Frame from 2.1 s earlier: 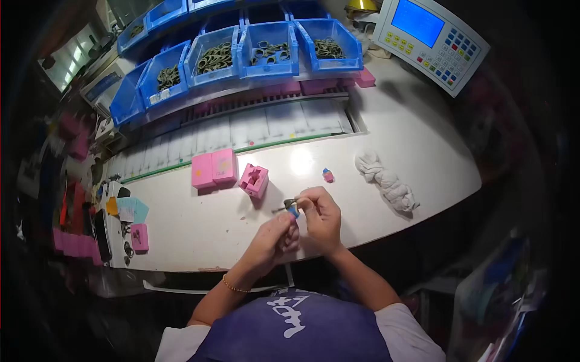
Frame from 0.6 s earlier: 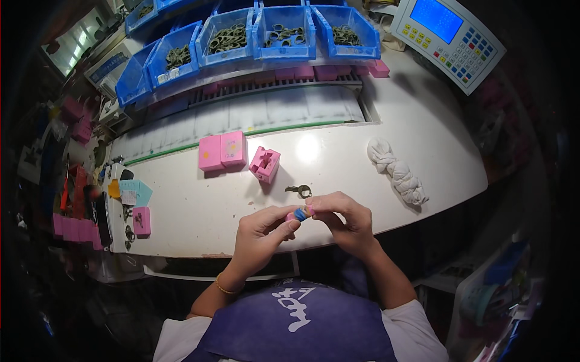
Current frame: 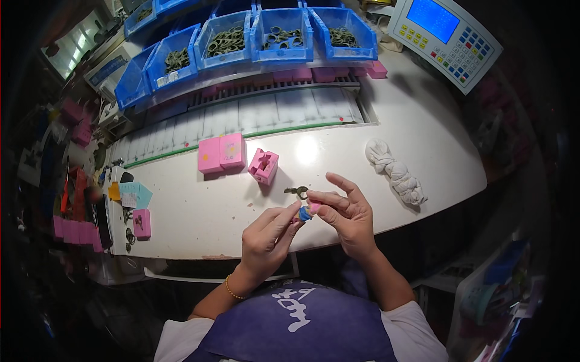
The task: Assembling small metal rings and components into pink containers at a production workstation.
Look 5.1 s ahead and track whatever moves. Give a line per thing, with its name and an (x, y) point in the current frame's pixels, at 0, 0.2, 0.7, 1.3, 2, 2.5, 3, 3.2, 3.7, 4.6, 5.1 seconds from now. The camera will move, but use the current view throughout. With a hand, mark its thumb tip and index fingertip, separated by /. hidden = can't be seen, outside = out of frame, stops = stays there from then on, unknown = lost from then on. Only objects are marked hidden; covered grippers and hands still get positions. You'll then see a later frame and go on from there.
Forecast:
pink rubber mold block: (263, 166) (263, 166) (263, 166) (263, 166) (263, 166) (263, 166) (263, 166) (261, 167) (242, 190) (248, 224) (193, 199)
knotted white cloth: (396, 174) (396, 174) (396, 174) (396, 174) (337, 205) (360, 165) (371, 169) stops
pink and blue mold core: (304, 214) (304, 213) (304, 217) (300, 211) (310, 172) (308, 175) (314, 176) (265, 149) (260, 188) hidden hidden
small pink and blue core cap: (314, 208) (314, 209) (307, 205) (299, 201) (309, 162) (309, 164) (318, 168) hidden hidden hidden hidden
left hand: (298, 222)/(301, 201) (299, 224)/(300, 204) (301, 223)/(306, 207) (311, 226)/(299, 195) (322, 189)/(306, 160) (319, 192)/(307, 157) (267, 166)/(257, 151) (264, 160)/(260, 153) (235, 178)/(243, 179) (246, 238)/(269, 214) (205, 207)/(189, 195)
right hand: (320, 209)/(325, 175) (320, 211)/(336, 167) (320, 218)/(336, 167) (340, 194)/(343, 159) (338, 196)/(336, 162) (347, 190)/(347, 158) (309, 193)/(322, 167) (257, 166)/(267, 144) (258, 204)/(268, 180) (263, 241)/(247, 210) (308, 201)/(308, 181)

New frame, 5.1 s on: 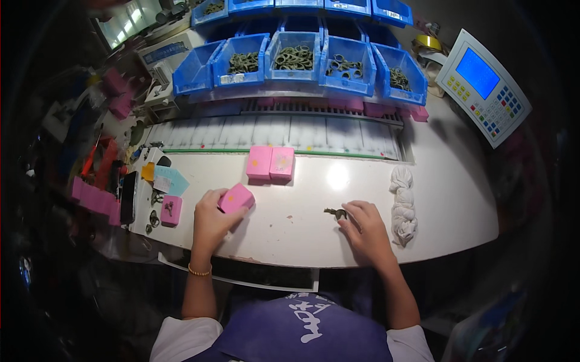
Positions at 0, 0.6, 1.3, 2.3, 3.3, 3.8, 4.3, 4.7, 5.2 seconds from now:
pink rubber mold block: (236, 199) (242, 122) (168, 129) (168, 129) (168, 129) (168, 129) hidden hidden hidden
pink rubber mold block with pale markings: (282, 163) (282, 163) (282, 163) (282, 163) (282, 163) (282, 163) (282, 163) (302, 187) (330, 221)
dark green ring with stem: (339, 214) (339, 222) (340, 225) (328, 234) (324, 238) (309, 213) hidden hidden hidden
left hand: (242, 209)/(228, 194) (253, 122)/(233, 121) (323, 232)/(324, 227) (302, 247)/(302, 224) (320, 246)/(323, 225) (304, 217)/(310, 204) (322, 82)/(308, 89) (321, 196)/(314, 164) (333, 235)/(323, 208)
right hand: (342, 224)/(347, 206) (345, 217)/(346, 212) (346, 224)/(347, 214) (334, 231)/(331, 223) (332, 238)/(331, 230) (376, 215)/(376, 205) (372, 224)/(367, 218) (365, 220)/(361, 213) (332, 238)/(340, 211)

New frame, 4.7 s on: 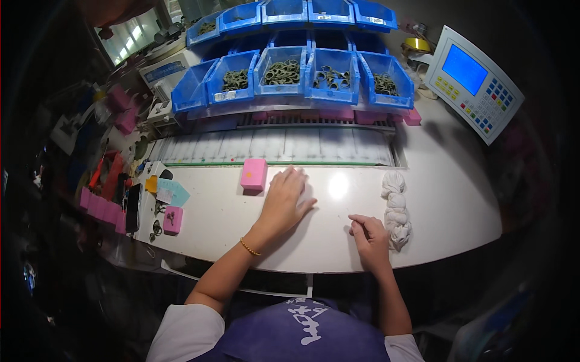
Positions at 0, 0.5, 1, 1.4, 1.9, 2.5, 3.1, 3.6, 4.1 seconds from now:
pink rubber mold block with pale markings: (292, 196) (317, 227) (316, 231) (317, 231) (322, 233) (312, 232) (306, 232) (300, 217) (302, 224)
dark green ring with stem: hidden hidden hidden hidden hidden hidden (326, 226) (348, 186) (348, 186)
pink and yellow mold core: hidden hidden hidden hidden hidden hidden (327, 229) (347, 188) (347, 188)
small pink and yellow core cap: hidden hidden hidden hidden hidden hidden (328, 216) (350, 179) (350, 179)
left hand: (313, 204)/(304, 174) (324, 242)/(314, 215) (323, 242)/(314, 221) (326, 243)/(315, 221) (326, 246)/(318, 224) (315, 240)/(312, 222) (301, 235)/(304, 216) (299, 218)/(299, 198) (298, 229)/(289, 194)
right hand: (355, 225)/(352, 219) (320, 243)/(327, 217) (316, 249)/(323, 227) (318, 246)/(325, 226) (328, 236)/(333, 214) (334, 210)/(328, 210) (317, 241)/(323, 206) (330, 199)/(355, 172) (310, 267)/(311, 247)

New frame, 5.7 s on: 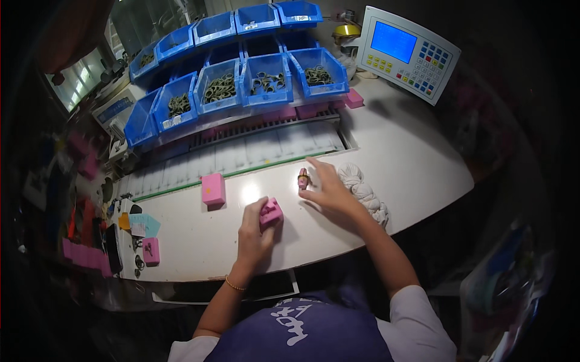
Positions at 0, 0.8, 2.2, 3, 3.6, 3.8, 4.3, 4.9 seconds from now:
pink rubber mold block with pale markings: (269, 213) (258, 199) stops
dark green ring with stem: (304, 178) (303, 221) (292, 217) (277, 220) stops
knotted white cloth: (364, 194) (364, 194) (364, 194) (364, 194) (364, 194) (364, 194) (324, 212) (336, 225)
pink and yellow mold core: (303, 180) (302, 227) (291, 225) (283, 234) (294, 238) (301, 244) (296, 225) (299, 210)
small pink and yellow core cap: (304, 172) (310, 205) (310, 201) (293, 228) (300, 230) (303, 236) (293, 216) (299, 199)
left hand: (270, 221)/(261, 196) (298, 223)/(308, 236) (290, 226)/(300, 238) (284, 242)/(281, 227) (293, 248)/(286, 226) (307, 260)/(302, 226) (307, 235)/(292, 214) (310, 229)/(296, 192)
right hand: (308, 192)/(311, 165) (313, 206)/(312, 207) (299, 224)/(297, 201) (301, 228)/(295, 216) (301, 233)/(304, 198) (304, 230)/(308, 194) (330, 231)/(316, 212) (336, 225)/(328, 202)

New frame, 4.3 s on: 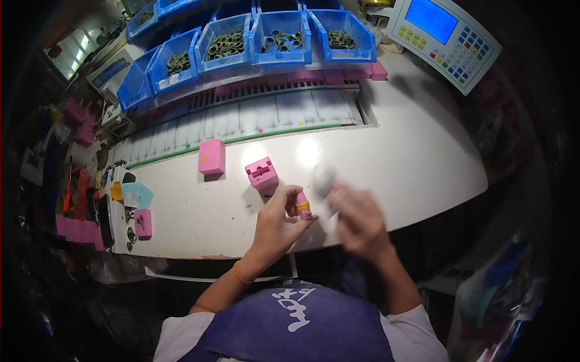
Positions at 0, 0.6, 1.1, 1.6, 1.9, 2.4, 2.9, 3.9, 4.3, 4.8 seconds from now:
pink rubber mold block with pale markings: (262, 174) (262, 174) (262, 174) (262, 174) (258, 174) (251, 174) (258, 200) (181, 122) (133, 143) (133, 143)
dark green ring with stem: (282, 202) (282, 202) (282, 202) (282, 202) (282, 202) (282, 202) (282, 202) (291, 191) (293, 199) (295, 199)
knotted white cloth: (337, 197) (349, 213) (362, 168) stops
pink and yellow mold core: (303, 206) (309, 191) (292, 196) (304, 174) (246, 162) (261, 173) hidden hidden hidden hidden
small pink and yellow core cap: (301, 196) (310, 179) (301, 189) (307, 163) (246, 154) hidden hidden hidden hidden hidden
left hand: (314, 219)/(299, 193) (320, 215)/(307, 170) (300, 197)/(304, 179) (262, 179)/(257, 162) (254, 168)/(259, 167) (249, 168)/(257, 160) (260, 206)/(273, 188) (201, 122)/(180, 122) (263, 187)/(272, 170) (281, 206)/(281, 200)
right hand: (340, 217)/(328, 196) (347, 212)/(341, 184) (305, 215)/(311, 178) (298, 192)/(308, 156) (244, 180)/(247, 155) (269, 186)/(267, 159) (268, 224)/(256, 166) (298, 198)/(300, 194) (307, 193)/(289, 196) (310, 192)/(291, 202)

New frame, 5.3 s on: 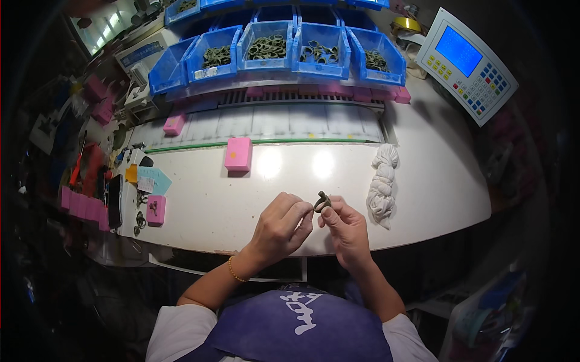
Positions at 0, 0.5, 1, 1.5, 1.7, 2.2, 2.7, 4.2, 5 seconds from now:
pink rubber mold block with yellow dot: (238, 154) (238, 154) (238, 154) (241, 151) (253, 159) (270, 169) (304, 173) (308, 173) (292, 202)
dark green ring with stem: (323, 202) (322, 204) (319, 208) (338, 198) (349, 178) (355, 112) (328, 78) hidden hidden
knotted white cloth: (382, 184) (382, 184) (382, 184) (382, 184) (382, 184) (382, 184) (382, 184) (388, 178) (402, 173)
left hand: (310, 213)/(310, 209) (295, 268)/(293, 269) (284, 261)/(283, 261) (248, 155)/(236, 137) (262, 165)/(252, 145) (283, 179)/(267, 156) (316, 184)/(301, 158) (318, 187)/(302, 165) (298, 217)/(289, 191)
right hand: (323, 212)/(318, 210) (314, 215)/(325, 207) (317, 220)/(319, 215) (338, 205)/(336, 203) (351, 188)/(345, 185) (356, 122)/(351, 120) (333, 81)/(332, 85) (367, 207)/(368, 185) (299, 219)/(300, 197)

